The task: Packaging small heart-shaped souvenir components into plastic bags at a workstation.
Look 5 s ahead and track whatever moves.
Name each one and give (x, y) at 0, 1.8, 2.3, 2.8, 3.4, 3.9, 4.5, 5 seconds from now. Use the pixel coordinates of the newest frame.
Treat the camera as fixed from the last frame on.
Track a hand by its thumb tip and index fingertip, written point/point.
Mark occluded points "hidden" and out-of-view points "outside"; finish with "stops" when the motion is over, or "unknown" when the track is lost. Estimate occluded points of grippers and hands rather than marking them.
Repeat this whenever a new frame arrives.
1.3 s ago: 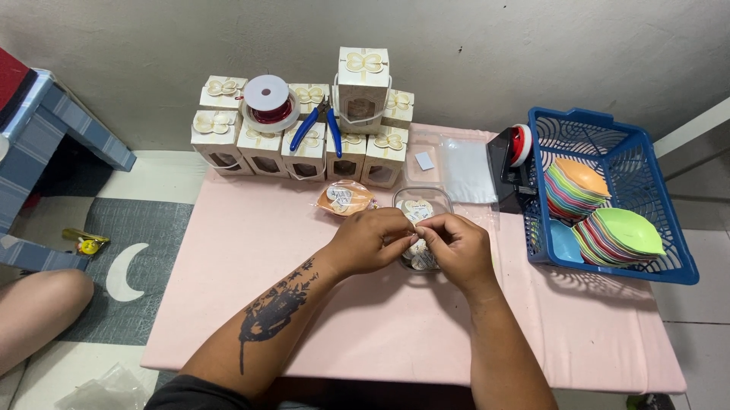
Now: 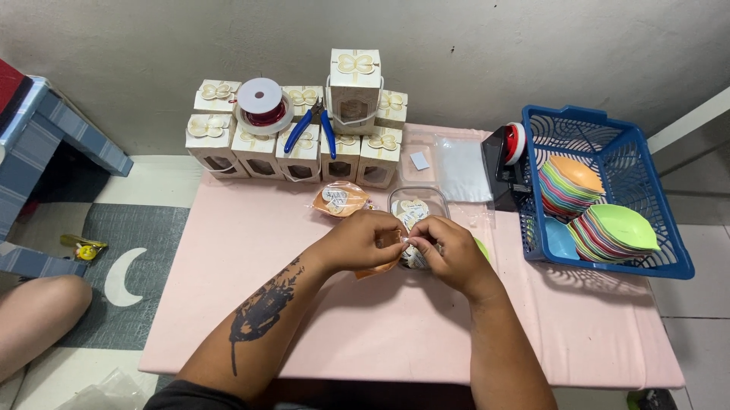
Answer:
small gold twist tie: hidden hidden hidden hidden hidden hidden (471, 232) (406, 212)
left hand: (403, 249)/(406, 241) (411, 238)/(410, 238) (407, 239)/(405, 240) (406, 237)/(403, 239) (404, 239)/(402, 240) (405, 240)/(404, 240) (402, 239)/(400, 240) (401, 227)/(401, 227)
right hand: (411, 236)/(411, 237) outside unknown

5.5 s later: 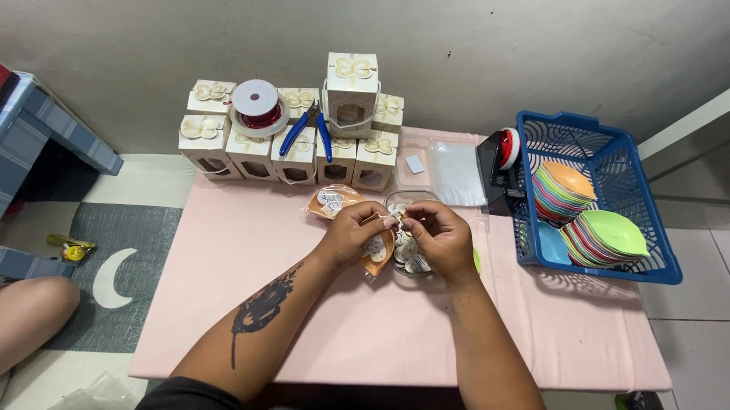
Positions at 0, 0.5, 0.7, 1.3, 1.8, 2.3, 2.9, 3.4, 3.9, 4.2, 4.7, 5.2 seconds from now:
left hand: (395, 219)/(395, 218) (398, 228)/(399, 229) (398, 226)/(399, 229) (398, 229)/(398, 231) (396, 228)/(400, 231) (397, 232)/(399, 237) (397, 230)/(400, 231) (393, 229)/(398, 220) (396, 225)/(403, 220) (398, 221)/(406, 222) (403, 227)/(400, 221) (398, 230)/(395, 224)
right hand: (406, 219)/(410, 206) (404, 228)/(419, 200) (406, 228)/(418, 199) (404, 233)/(410, 204) (404, 233)/(403, 217) (405, 232)/(401, 225) (405, 224)/(403, 224) stops

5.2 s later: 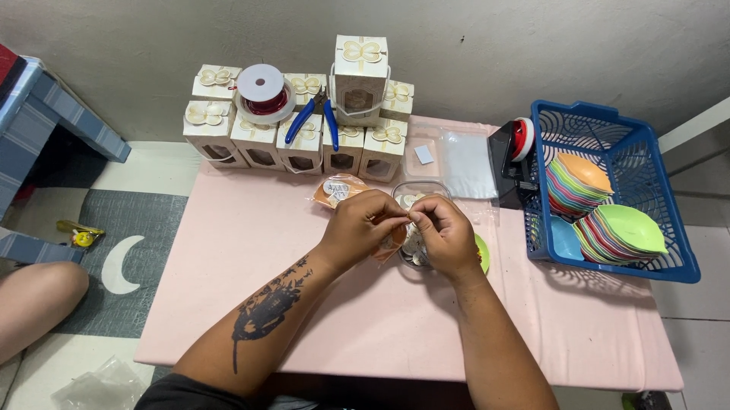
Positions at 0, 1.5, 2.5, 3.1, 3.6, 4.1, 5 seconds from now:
right hand: (413, 211)/(412, 213) (409, 215)/(416, 204) (412, 215)/(413, 203) (413, 215)/(417, 203) (414, 220)/(424, 198) (412, 219)/(418, 199) (412, 219)/(414, 211)

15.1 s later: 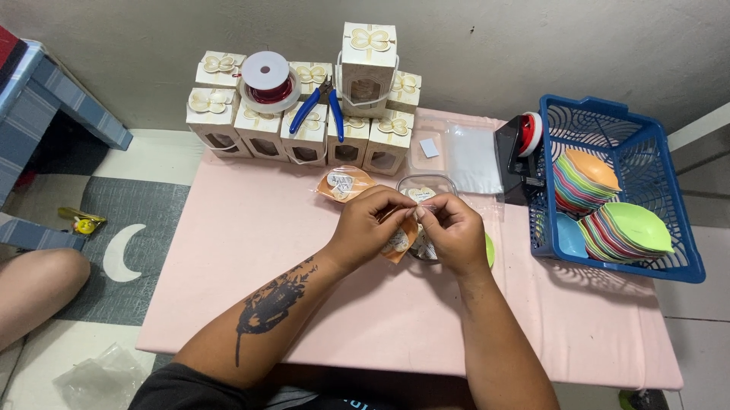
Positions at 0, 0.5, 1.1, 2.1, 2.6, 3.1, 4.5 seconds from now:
orange leaf-shaped dish in clear plastic bag: (399, 240) (409, 233) (410, 235) (393, 245) (391, 261) (392, 257) (404, 212)
left hand: (409, 212)/(413, 203) (406, 213)/(412, 219) (411, 220)/(406, 231) (412, 216)/(413, 210) (412, 231)/(409, 229) (414, 224)/(415, 228) (397, 235)/(412, 181)
right hand: (420, 208)/(420, 206) (420, 213)/(419, 213) (426, 211)/(426, 220) (427, 204)/(420, 214) (417, 211)/(414, 220) (423, 208)/(421, 220) (431, 198)/(428, 196)

